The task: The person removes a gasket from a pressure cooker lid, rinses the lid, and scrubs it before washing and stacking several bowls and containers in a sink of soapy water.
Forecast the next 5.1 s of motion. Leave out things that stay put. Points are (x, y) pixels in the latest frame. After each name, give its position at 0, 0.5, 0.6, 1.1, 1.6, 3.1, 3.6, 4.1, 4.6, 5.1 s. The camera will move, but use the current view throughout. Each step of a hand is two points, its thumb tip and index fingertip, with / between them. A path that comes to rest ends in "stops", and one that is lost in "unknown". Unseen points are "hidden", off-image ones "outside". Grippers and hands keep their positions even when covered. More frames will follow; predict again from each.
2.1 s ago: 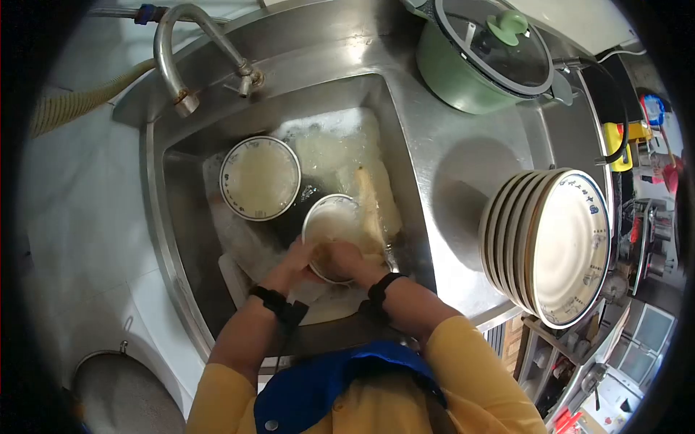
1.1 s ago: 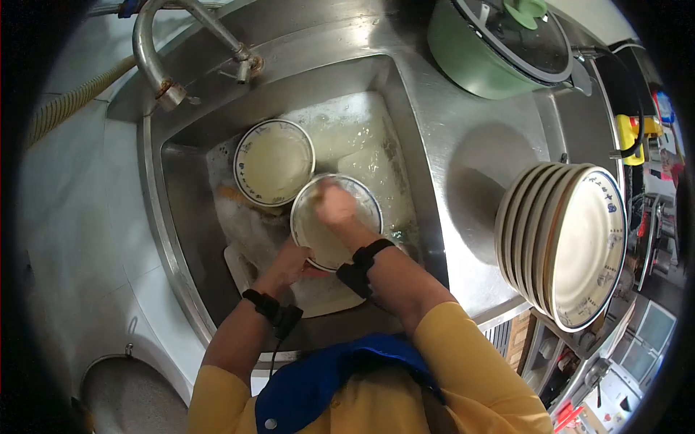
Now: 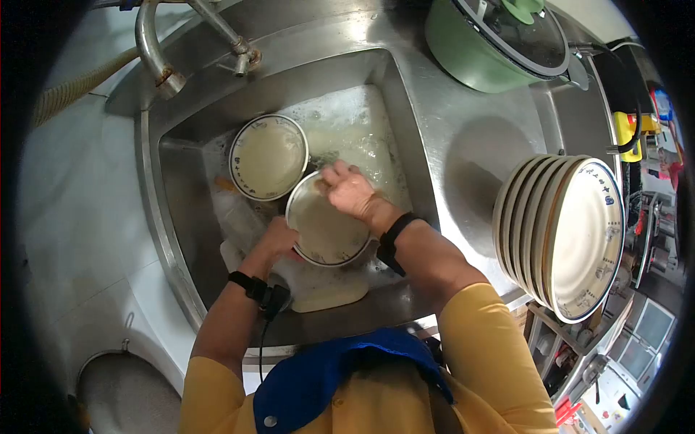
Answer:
white bowl with blue-patterned rim: (329, 218) (344, 221) (344, 216) (334, 191) (348, 193) (279, 200) (286, 205) (322, 221) (322, 187) (312, 224)
beige loofah sponge: (325, 186) (377, 223) (368, 219) (394, 177) (368, 230) (321, 181) (342, 210) (325, 170) (328, 254) (390, 242)
left hand: (301, 235)/(307, 224) (305, 226)/(316, 222) (296, 212)/(323, 217) (354, 235)/(348, 227) (335, 245)/(342, 225) (265, 220)/(262, 200) (274, 229)/(270, 211) (308, 258)/(310, 248) (273, 216)/(289, 197) (242, 262)/(259, 235)
right hand: (335, 193)/(332, 187) (326, 211)/(333, 198) (309, 219)/(312, 199) (406, 201)/(398, 173) (345, 239)/(328, 224) (331, 196)/(317, 178) (352, 218)/(343, 205) (333, 175)/(323, 162) (340, 269)/(320, 253) (385, 202)/(381, 182)

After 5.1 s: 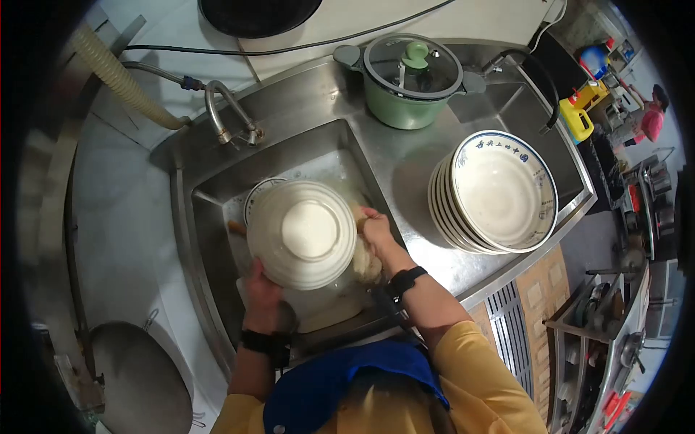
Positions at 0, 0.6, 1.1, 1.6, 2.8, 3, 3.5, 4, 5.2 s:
white bowl with blue-patterned rim: (303, 234) (297, 219) (514, 183) stops
white bowl with blue-patterned rim: (258, 193) (258, 193) (258, 193) (279, 206) (332, 242) (337, 247) (315, 230) (323, 241) (311, 237)
beige loofah sponge: (366, 252) (336, 224) (348, 229) (357, 232) (355, 257) (351, 251) (324, 247) (341, 237) (362, 233)
left hand: (255, 258)/(267, 243) (290, 236)/(291, 224) (499, 232)/(499, 228) (312, 233)/(304, 218) (332, 267)/(332, 253) (313, 239)/(312, 242) (303, 226)/(297, 221) (298, 241)/(308, 247) (294, 255)/(290, 235)
right hand: (355, 221)/(352, 209) (349, 232)/(341, 210) (372, 249)/(366, 231) (372, 245)/(363, 227) (356, 262)/(348, 254) (351, 250)/(359, 247) (321, 263)/(319, 260) (298, 254)/(295, 251) (340, 239)/(337, 234)

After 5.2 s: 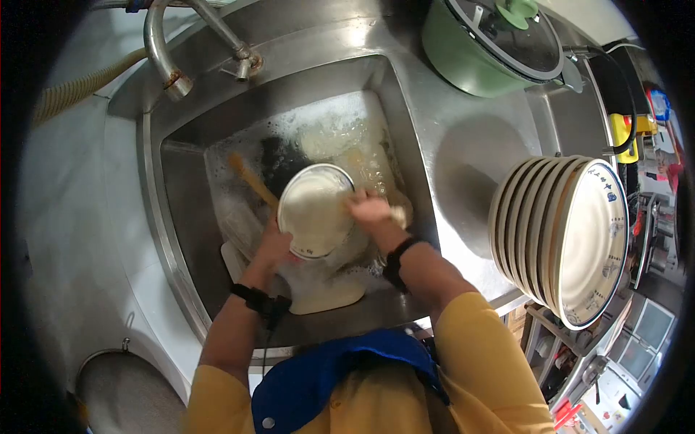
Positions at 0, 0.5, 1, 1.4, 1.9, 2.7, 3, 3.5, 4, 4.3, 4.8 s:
white bowl with blue-patterned rim: (317, 210) (331, 209) (333, 201) (303, 214) (287, 200) (303, 203) (298, 193) (306, 220) (293, 217) (321, 243) (291, 241)
beige loofah sponge: (380, 206) (346, 232) (356, 228) (358, 185) (352, 218) (356, 200) (328, 189) (308, 175) (347, 204) (354, 196) (344, 219)
left hand: (293, 234)/(289, 203) (299, 214)/(302, 216) (309, 203)/(303, 195) (274, 217)/(272, 198) (321, 225)/(317, 217) (287, 215)/(293, 199) (270, 203)/(283, 191) (301, 236)/(304, 224) (281, 246)/(282, 225) (297, 290)/(301, 276) (265, 265)/(268, 235)
right hand: (352, 211)/(348, 202) (341, 241)/(344, 234) (302, 224)/(304, 223) (360, 190)/(356, 177) (357, 225)/(350, 210) (354, 219)/(346, 197) (332, 212)/(329, 189) (320, 192)/(304, 176) (353, 222)/(342, 208) (361, 209)/(349, 195) (365, 236)/(352, 219)

